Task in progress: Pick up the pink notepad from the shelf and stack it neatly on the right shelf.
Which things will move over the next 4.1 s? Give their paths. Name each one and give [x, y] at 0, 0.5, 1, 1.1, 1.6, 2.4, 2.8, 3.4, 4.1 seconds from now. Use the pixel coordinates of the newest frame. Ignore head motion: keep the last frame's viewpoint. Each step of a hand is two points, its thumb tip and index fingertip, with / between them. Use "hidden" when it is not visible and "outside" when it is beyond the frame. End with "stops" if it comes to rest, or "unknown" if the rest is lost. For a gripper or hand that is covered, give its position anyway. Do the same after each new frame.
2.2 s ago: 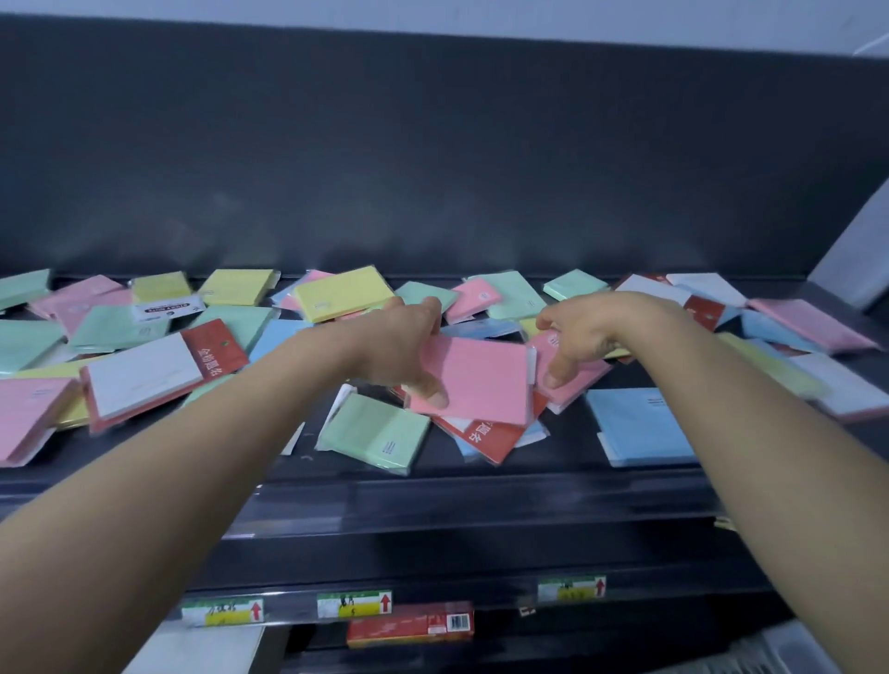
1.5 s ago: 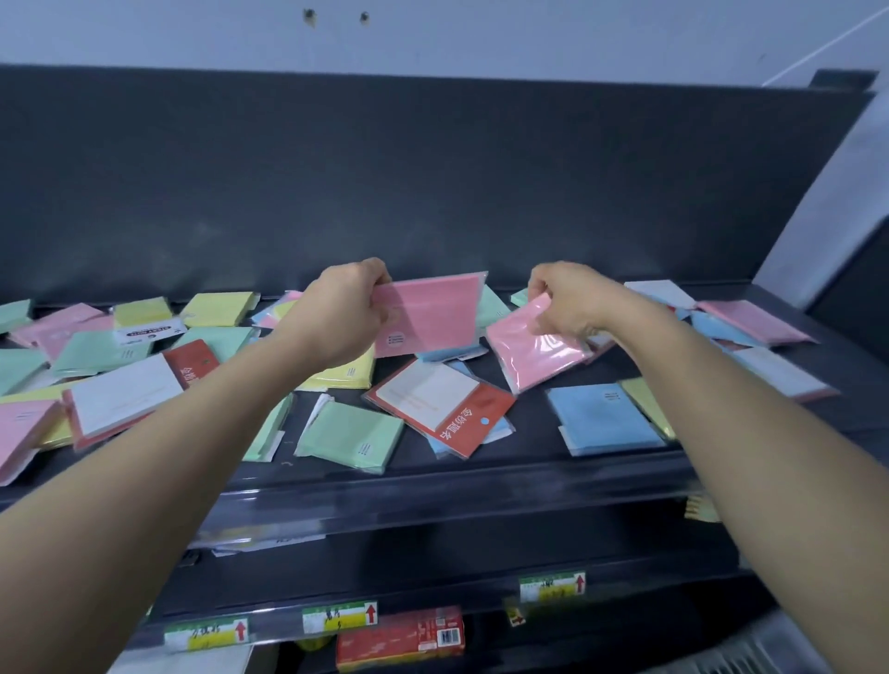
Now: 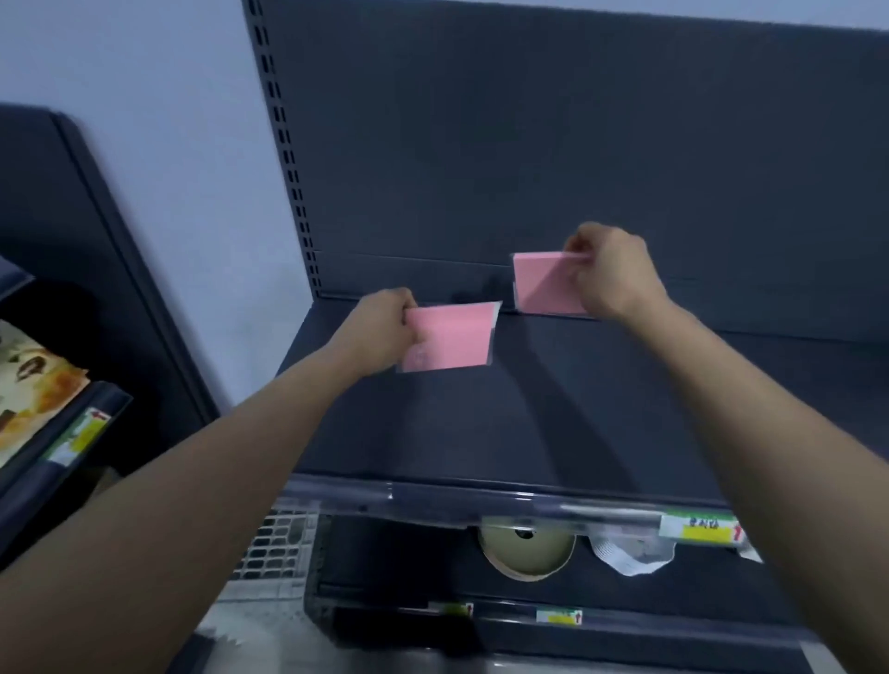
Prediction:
pink notepad: [450, 336] [499, 323] [508, 310] [505, 306] [498, 308] hidden hidden hidden hidden
pink notepad: [553, 283] [581, 289] [537, 332] [527, 335] [516, 336] hidden hidden hidden hidden
left hand: [411, 326]/[413, 324] [475, 321]/[471, 316] [487, 316]/[487, 301] [485, 316]/[481, 296] [448, 282]/[453, 278] outside outside outside unknown
right hand: [586, 260]/[566, 253] [608, 272]/[592, 269] [556, 321]/[547, 314] [546, 321]/[538, 316] [528, 293]/[520, 287] outside outside outside outside

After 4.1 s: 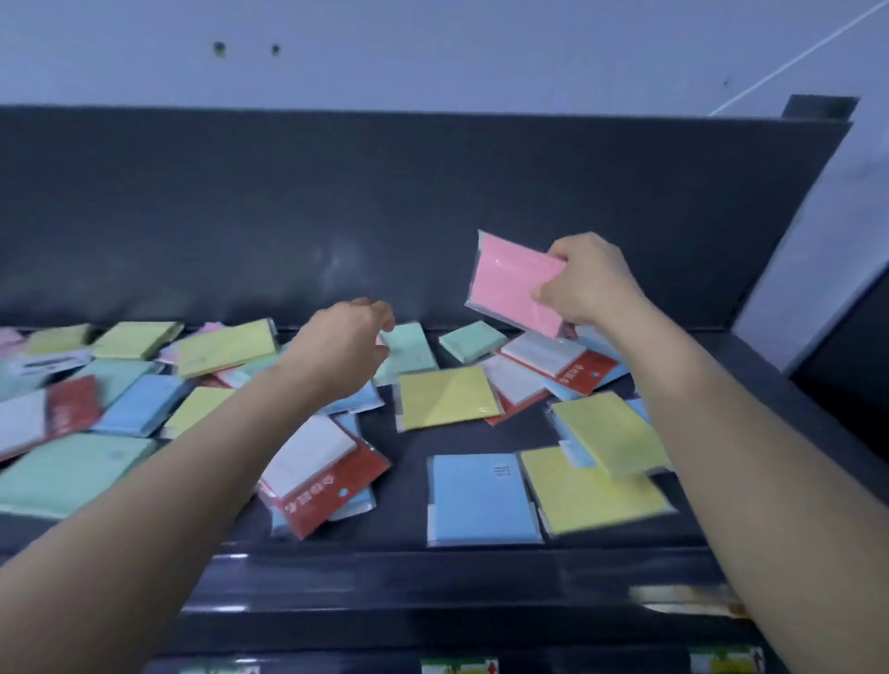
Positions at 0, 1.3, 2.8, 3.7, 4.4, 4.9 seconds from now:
pink notepad: [518, 285] [276, 299] [281, 316] [855, 540] hidden hidden
pink notepad: [195, 339] [195, 339] [197, 357] [612, 457] hidden hidden
left hand: [383, 341]/[386, 322] [140, 367]/[143, 356] [188, 358]/[198, 316] [539, 421]/[563, 416] unknown
right hand: [551, 287]/[549, 288] [299, 282]/[287, 273] [327, 304]/[302, 295] outside unknown

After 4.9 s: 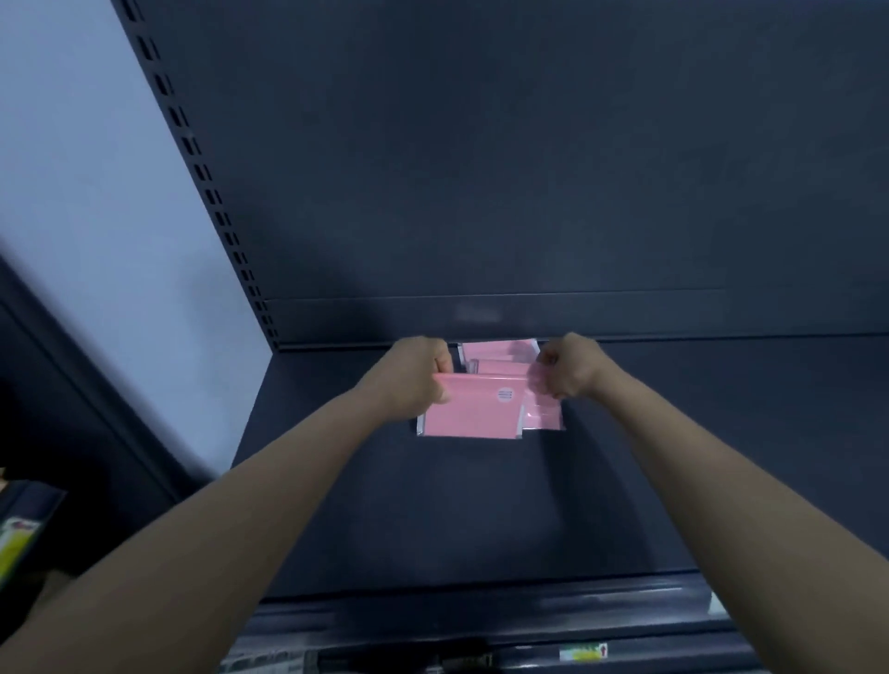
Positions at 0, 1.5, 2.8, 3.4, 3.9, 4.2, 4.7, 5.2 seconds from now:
left hand: [444, 394]/[446, 381] outside unknown
right hand: [546, 382]/[537, 381] outside unknown

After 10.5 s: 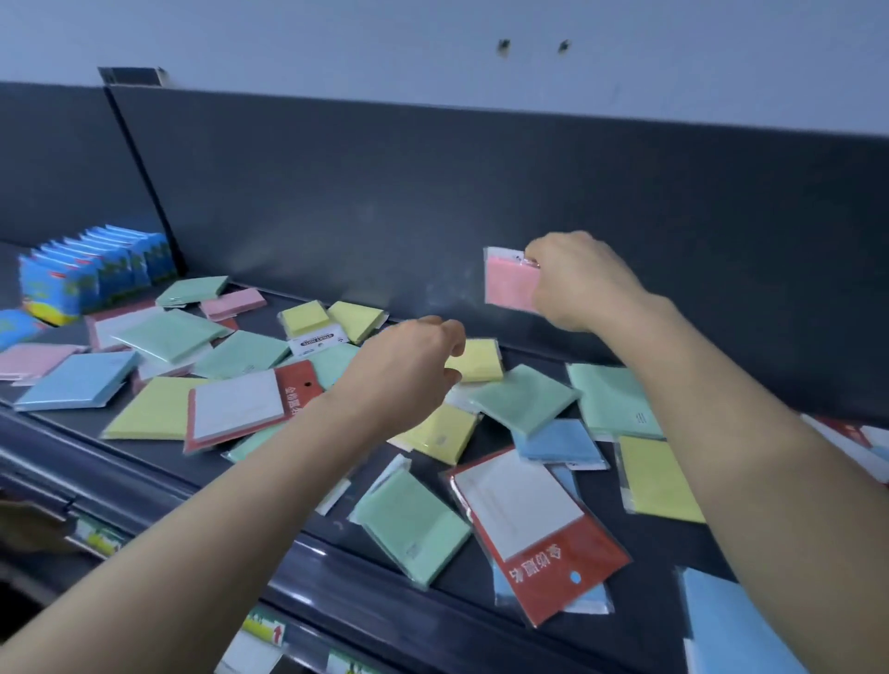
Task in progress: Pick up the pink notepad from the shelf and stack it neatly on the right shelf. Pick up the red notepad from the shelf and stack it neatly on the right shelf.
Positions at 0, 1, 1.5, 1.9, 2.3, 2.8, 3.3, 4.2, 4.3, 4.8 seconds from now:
small pink notepad: [514, 282] [102, 283] [288, 278] [688, 548] hidden hidden hidden hidden hidden hidden
small pink notepad: [35, 361] [53, 360] [195, 288] [496, 501] hidden hidden hidden hidden hidden hidden
left hand: [458, 361]/[457, 340] [12, 368]/[47, 345] [173, 284]/[189, 278] [495, 491]/[495, 472] unknown
right hand: [565, 282]/[551, 283] [130, 276]/[125, 277] [309, 275]/[294, 256] [778, 607]/[717, 502] unknown

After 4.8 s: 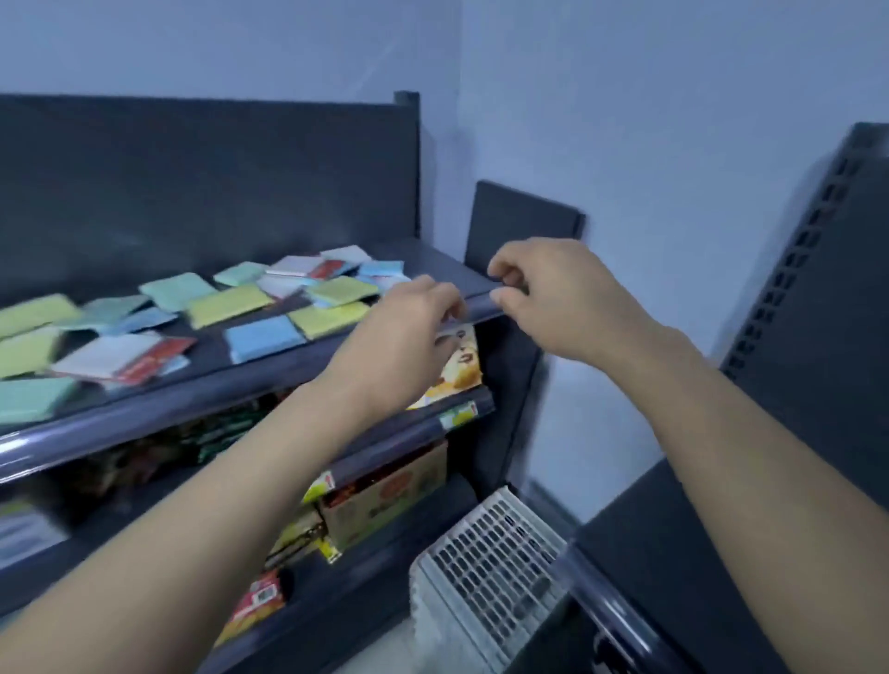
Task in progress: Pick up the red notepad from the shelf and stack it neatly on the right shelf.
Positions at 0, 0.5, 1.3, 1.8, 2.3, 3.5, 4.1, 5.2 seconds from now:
small pink notepad: hidden outside outside outside outside outside [152, 240] [872, 597]
red and white notepad: outside outside outside outside outside outside [7, 254] [643, 513]
left hand: [454, 333]/[458, 313] outside outside outside outside outside [4, 234]/outside [650, 469]/[644, 474]
right hand: [495, 281]/[488, 270] outside outside outside outside outside [183, 232]/[170, 225] outside

